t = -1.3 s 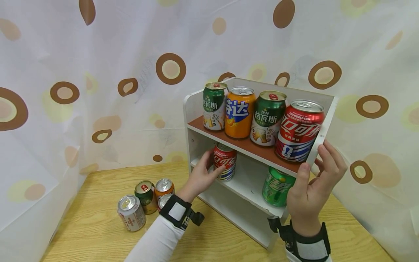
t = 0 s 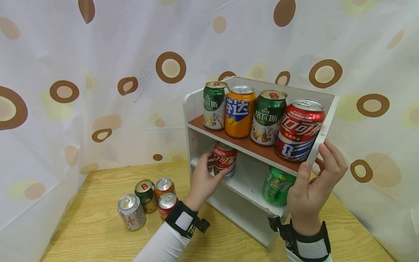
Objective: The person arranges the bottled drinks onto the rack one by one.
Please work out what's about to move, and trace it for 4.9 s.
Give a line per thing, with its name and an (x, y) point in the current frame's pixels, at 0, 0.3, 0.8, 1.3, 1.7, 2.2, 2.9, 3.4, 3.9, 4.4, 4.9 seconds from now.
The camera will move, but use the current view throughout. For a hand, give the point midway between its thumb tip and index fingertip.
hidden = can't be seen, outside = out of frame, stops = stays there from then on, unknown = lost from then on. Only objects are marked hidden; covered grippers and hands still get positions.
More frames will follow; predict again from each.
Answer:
red Coca-Cola can with blue and white stripes: (225, 161) (225, 161) (225, 161) (225, 161) (225, 161) (229, 163) (237, 165) (244, 167) (250, 170) (253, 172) (255, 172)
left hand: (227, 160) (227, 159) (226, 159) (226, 160) (226, 160) (231, 162) (238, 165) (244, 166) (249, 168) (253, 169) (255, 170)

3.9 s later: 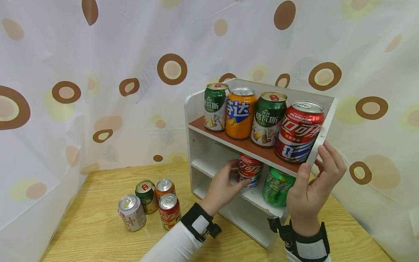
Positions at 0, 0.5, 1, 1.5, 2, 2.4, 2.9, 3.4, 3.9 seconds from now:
left hand: (249, 169) (253, 170) (255, 171) (255, 172) (248, 173) (229, 173) (203, 175) (182, 181) (178, 187)

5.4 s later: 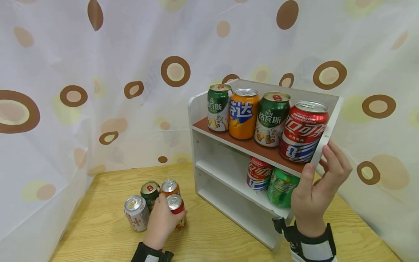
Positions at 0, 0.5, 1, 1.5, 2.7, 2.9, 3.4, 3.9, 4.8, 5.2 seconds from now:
red Coca-Cola can with yellow pattern: (176, 213) (176, 213) (177, 206) (182, 192) (207, 167) (208, 165) (213, 161) (215, 160) (217, 160) (219, 160)
left hand: (183, 200) (183, 200) (185, 194) (189, 182) (212, 158) (215, 156) (219, 152) (221, 152) (224, 150) (226, 148)

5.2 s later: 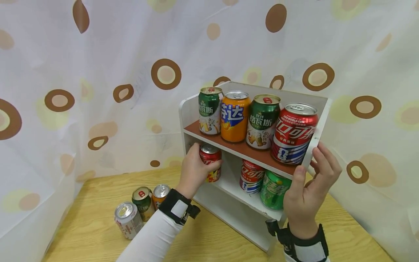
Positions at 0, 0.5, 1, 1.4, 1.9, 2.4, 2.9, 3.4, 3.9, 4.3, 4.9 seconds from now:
red Coca-Cola can with yellow pattern: (210, 164) (213, 162) (213, 161) (214, 161) (214, 161) (214, 161) (218, 163) (224, 165) (229, 167) stops
left hand: (219, 151) (222, 147) (222, 149) (218, 157) (217, 160) (217, 161) (221, 161) (226, 163) (231, 165) stops

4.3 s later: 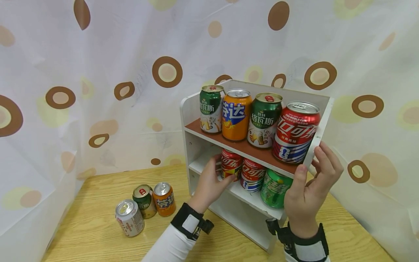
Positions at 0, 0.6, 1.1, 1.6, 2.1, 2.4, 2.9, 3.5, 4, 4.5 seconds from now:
left hand: (233, 163) (233, 163) (227, 163) (209, 161) (176, 163) (162, 167) (141, 179) (134, 199) (137, 206) (139, 206)

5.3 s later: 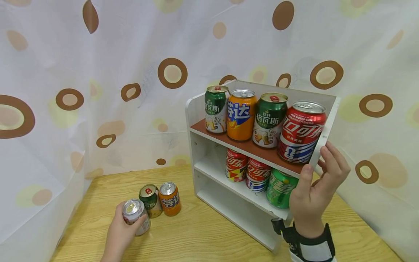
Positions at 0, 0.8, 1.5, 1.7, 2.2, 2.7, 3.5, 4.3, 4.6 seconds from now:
silver soda can: (136, 217) (136, 217) (130, 206) (135, 201) (153, 184) (177, 171) (196, 162) (200, 159) (201, 158)
left hand: (145, 205) (143, 205) (139, 194) (145, 188) (164, 173) (187, 162) (204, 154) (207, 151) (208, 150)

